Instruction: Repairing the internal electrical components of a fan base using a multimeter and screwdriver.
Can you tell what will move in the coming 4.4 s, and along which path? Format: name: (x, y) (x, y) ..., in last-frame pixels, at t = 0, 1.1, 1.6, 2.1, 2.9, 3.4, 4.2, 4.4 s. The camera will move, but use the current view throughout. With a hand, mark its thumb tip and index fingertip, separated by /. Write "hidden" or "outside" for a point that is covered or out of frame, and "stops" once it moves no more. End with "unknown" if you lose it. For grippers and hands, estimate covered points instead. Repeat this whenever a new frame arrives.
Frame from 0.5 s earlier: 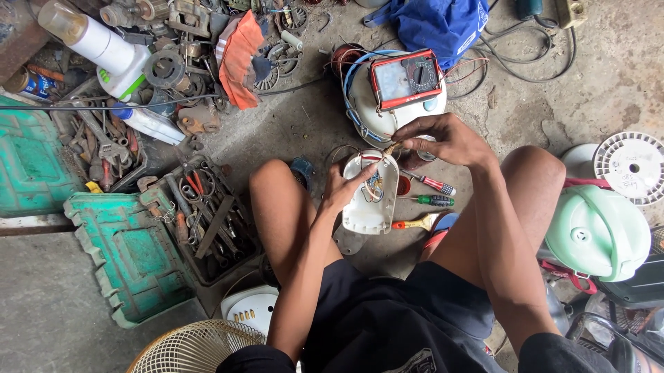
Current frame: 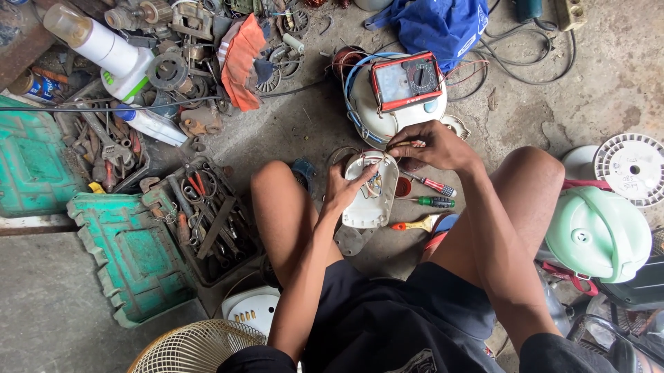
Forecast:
left hand: (378, 173)/(366, 165) (390, 180)/(374, 169) (384, 169)/(371, 165) (374, 166)/(369, 170) (383, 168)/(371, 169) (377, 166)/(370, 169) stops
right hand: (395, 160)/(390, 149) (393, 170)/(391, 162) (392, 168)/(391, 161) (396, 164)/(394, 157) (398, 170)/(400, 162) (399, 168)/(400, 159) (407, 173)/(407, 161) (400, 170)/(400, 159)

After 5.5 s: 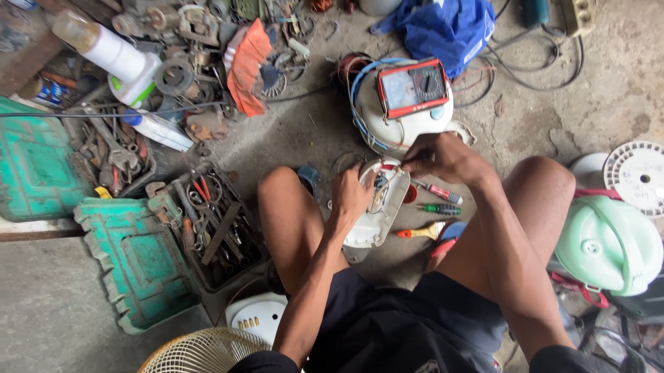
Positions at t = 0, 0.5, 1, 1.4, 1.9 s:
left hand: (373, 175)/(367, 170) (371, 169)/(363, 160) (368, 165)/(361, 168) (371, 161)/(370, 141) (371, 162)/(378, 141)
right hand: (404, 175)/(405, 165) (403, 171)/(404, 164) (391, 171)/(390, 160) (393, 157)/(396, 148) (417, 163)/(412, 151)

